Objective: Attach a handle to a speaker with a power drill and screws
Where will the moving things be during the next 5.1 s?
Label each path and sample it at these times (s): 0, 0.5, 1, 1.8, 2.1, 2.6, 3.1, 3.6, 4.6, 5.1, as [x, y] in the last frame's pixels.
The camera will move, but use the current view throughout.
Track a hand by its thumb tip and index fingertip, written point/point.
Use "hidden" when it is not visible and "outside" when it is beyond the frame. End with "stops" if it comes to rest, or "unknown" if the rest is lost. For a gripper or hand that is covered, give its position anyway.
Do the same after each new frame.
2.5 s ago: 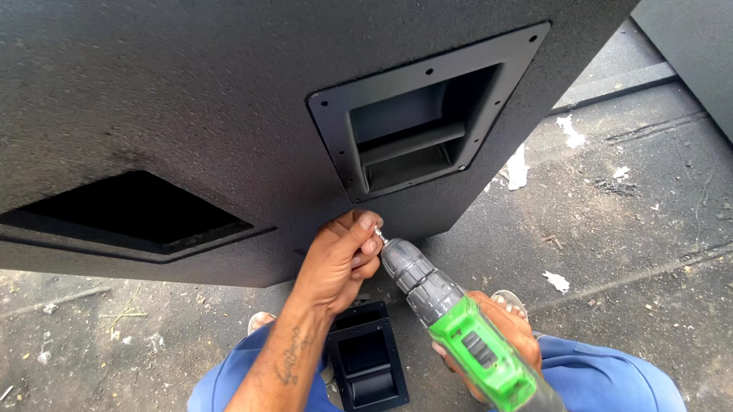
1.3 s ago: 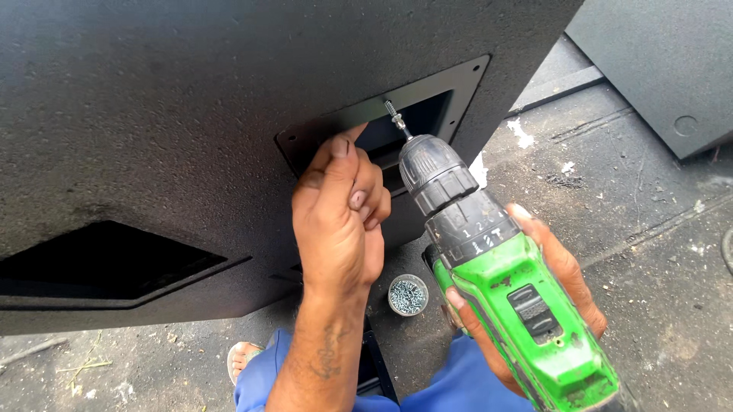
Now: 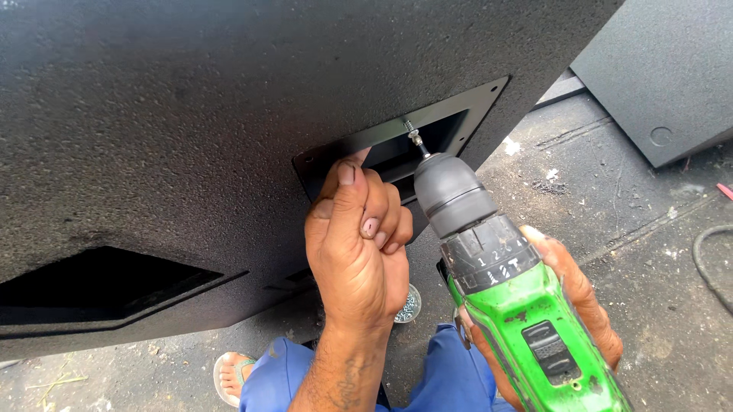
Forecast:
green cordless drill: [518, 315] [518, 305] [515, 278] [492, 322] [487, 324] [467, 338] [430, 326] [424, 327] [429, 324] [431, 320]
silver screw: hidden hidden hidden [384, 239] [397, 242] [392, 247] [382, 222] stops
left hand: [353, 170]/[376, 162] [353, 168]/[373, 154] [389, 232]/[414, 209] [382, 228]/[377, 229] [390, 228]/[388, 232] [389, 231]/[386, 232] [380, 229]/[389, 221] stops
right hand: [460, 305]/[543, 245] [454, 305]/[538, 235] [461, 287]/[530, 205] [460, 342]/[481, 278] [458, 344]/[478, 281] [440, 355]/[464, 287] [430, 329]/[444, 290] [426, 327]/[439, 285] [427, 326]/[443, 279] [434, 321]/[442, 276]

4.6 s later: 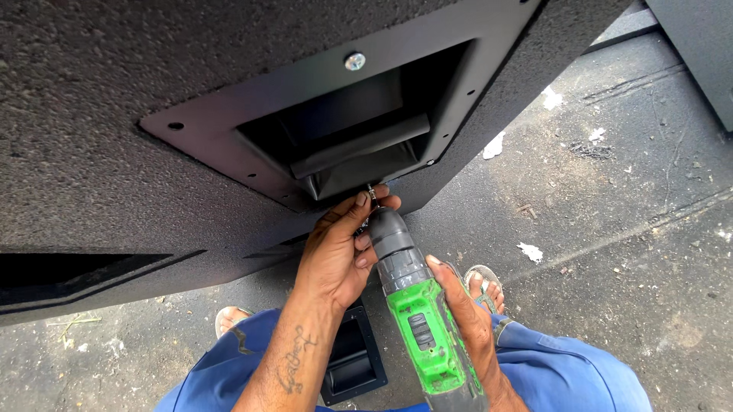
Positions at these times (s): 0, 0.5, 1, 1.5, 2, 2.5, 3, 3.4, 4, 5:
green cordless drill: [420, 315] [422, 313] [415, 308] [425, 315] [424, 339] [420, 338] [409, 349] [383, 344] [356, 344] [360, 341]
handful of silver screws: [362, 228] [362, 228] [316, 306] [318, 295] [308, 276] [300, 283] [302, 279] [310, 274] [301, 266] hidden
silver screw: hidden hidden hidden hidden hidden [319, 251] [322, 249] [320, 223] [314, 213] [316, 210]
left hand: [369, 199]/[385, 193] [368, 199]/[386, 192] [326, 288]/[338, 261] [326, 277]/[331, 253] [314, 250]/[321, 234] [306, 246]/[308, 237] [311, 242]/[310, 231] [320, 236]/[331, 227] [312, 224]/[325, 216] [333, 274]/[325, 308]
right hand: [419, 315]/[442, 266] [427, 312]/[440, 262] [422, 302]/[430, 256] [425, 316]/[438, 266] [400, 354]/[423, 287] [398, 358]/[415, 296] [385, 356]/[418, 298] [382, 347]/[406, 303] [359, 342]/[376, 297] [366, 332]/[379, 297]

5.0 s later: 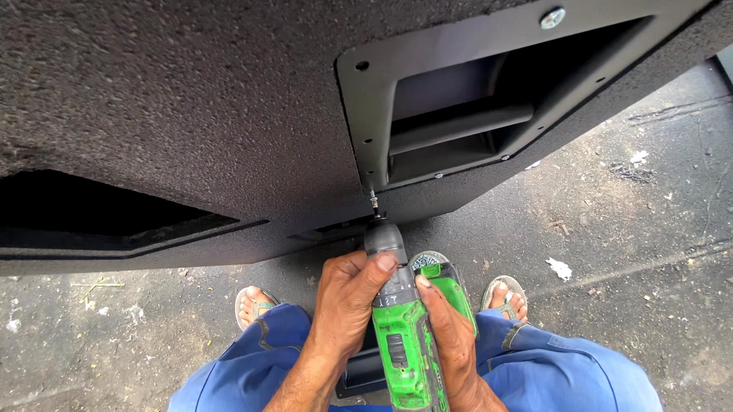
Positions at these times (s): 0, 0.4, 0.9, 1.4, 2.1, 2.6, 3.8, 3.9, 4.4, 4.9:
green cordless drill: [403, 330] [400, 328] [400, 319] [462, 351] [460, 335] [454, 342] [422, 341] [421, 341] [416, 339] [411, 335]
silver screw: hidden hidden hidden hidden hidden [359, 230] [380, 176] stops
left hand: [392, 257]/[377, 291] [390, 249]/[373, 285] [363, 226]/[385, 257] [358, 227]/[363, 222] [355, 224]/[359, 212] [349, 215]/[350, 220] [373, 187]/[395, 189] [372, 188]/[396, 190] [412, 272]/[404, 283] [406, 255]/[416, 269]
right hand: [408, 323]/[428, 288] [407, 319]/[425, 285] [416, 306]/[418, 272] [426, 350]/[472, 295] [427, 353]/[466, 289] [422, 361]/[456, 301] [434, 348]/[456, 301] [434, 343]/[455, 297] [429, 339]/[446, 294] [422, 335]/[441, 289]

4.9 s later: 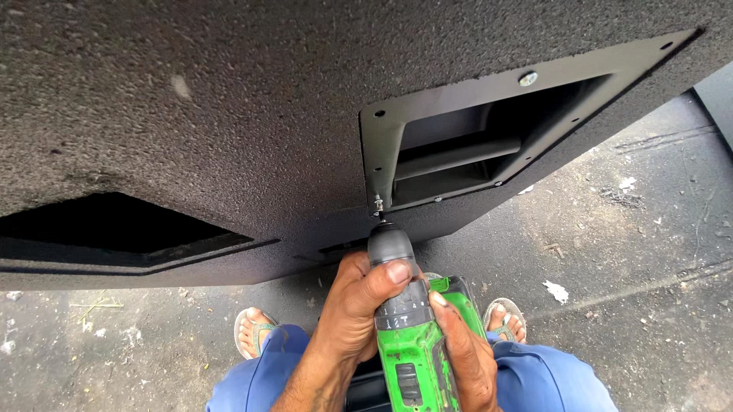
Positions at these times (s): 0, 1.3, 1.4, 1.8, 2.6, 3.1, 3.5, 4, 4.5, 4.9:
green cordless drill: [412, 349] [472, 335] [483, 346] [483, 364] [440, 368] [452, 357] [449, 357] [445, 356] [437, 354] [435, 364]
handful of silver screws: hidden [359, 275] [357, 281] [355, 279] [359, 258] [377, 254] [373, 252] [370, 274] [367, 293] [373, 294]
silver screw: hidden [368, 258] [363, 259] [377, 249] [378, 229] [393, 178] [384, 177] [385, 176] [378, 182] [379, 184]
left hand: [407, 271]/[417, 284] [359, 248]/[374, 239] [367, 265]/[375, 242] [369, 244]/[367, 235] [374, 219]/[372, 211] [389, 196]/[411, 186] [380, 191]/[403, 190] [377, 189]/[404, 182] [374, 270]/[393, 236] [382, 280]/[396, 252]
right hand: [422, 349]/[440, 304] [485, 328]/[486, 286] [448, 368]/[494, 296] [443, 386]/[484, 312] [462, 373]/[461, 325] [428, 368]/[477, 321] [456, 367]/[473, 309] [452, 361]/[480, 303] [447, 355]/[475, 301] [449, 366]/[464, 300]

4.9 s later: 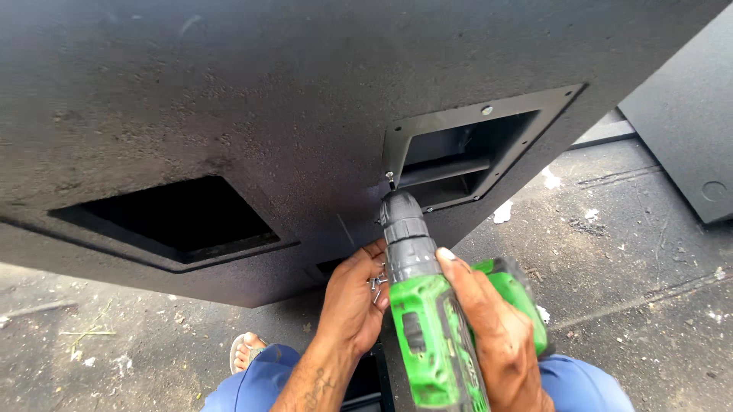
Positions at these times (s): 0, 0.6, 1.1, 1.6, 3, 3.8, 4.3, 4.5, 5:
green cordless drill: [433, 311] [482, 367] [493, 376] [487, 366] [472, 312] [487, 300] [472, 294] [490, 295] [546, 358]
handful of silver screws: [377, 284] [359, 284] hidden hidden hidden [399, 278] [407, 302] [381, 292] [408, 290]
silver screw: hidden hidden [387, 267] [409, 229] [403, 136] [414, 135] [408, 131] stops
left hand: [385, 271]/[396, 249] [376, 250]/[385, 245] [382, 260]/[390, 263] [405, 217]/[426, 232] [399, 162]/[432, 143] [404, 257]/[423, 236] [414, 277]/[417, 271] [386, 255]/[392, 263] [414, 251]/[410, 258]
right hand: [443, 315]/[453, 260] [447, 387]/[491, 319] [451, 405]/[487, 321] [490, 379]/[501, 318] [471, 319]/[510, 254] [445, 313]/[520, 233] [486, 316]/[499, 219] [490, 299]/[511, 216] [512, 370]/[552, 314]

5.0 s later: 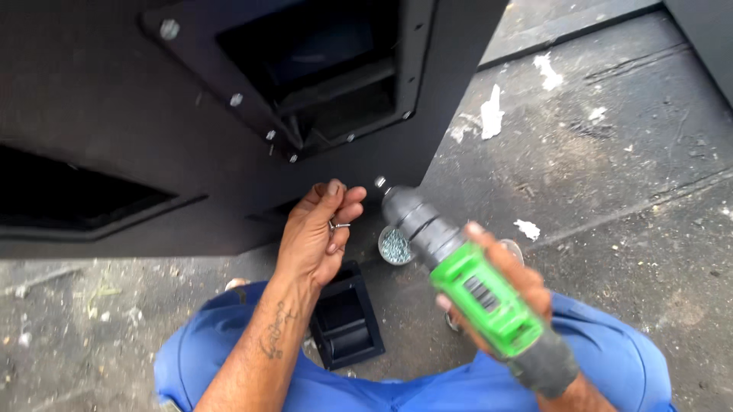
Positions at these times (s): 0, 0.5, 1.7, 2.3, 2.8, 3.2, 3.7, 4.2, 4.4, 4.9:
green cordless drill: [474, 284] [496, 272] [503, 263] [497, 266] [457, 236] [465, 233] stops
handful of silver screws: [337, 227] [370, 183] [365, 202] hidden hidden hidden hidden hidden hidden hidden
silver screw: hidden hidden [378, 157] [387, 162] [414, 98] stops
left hand: [338, 184]/[337, 192] [370, 144]/[395, 144] [372, 147]/[377, 160] [388, 139]/[376, 160] [411, 102]/[426, 106] [412, 104]/[429, 107] [415, 101]/[430, 102] [412, 101]/[431, 103] [414, 101]/[433, 104] [406, 111]/[426, 115]
right hand: [441, 298]/[484, 238] [455, 290]/[499, 221] [459, 290]/[505, 212] [456, 293]/[491, 216] [460, 240]/[487, 198] [439, 239]/[489, 196] [434, 237]/[487, 186] [440, 236]/[486, 187] [445, 233]/[490, 190] [458, 230]/[492, 186]

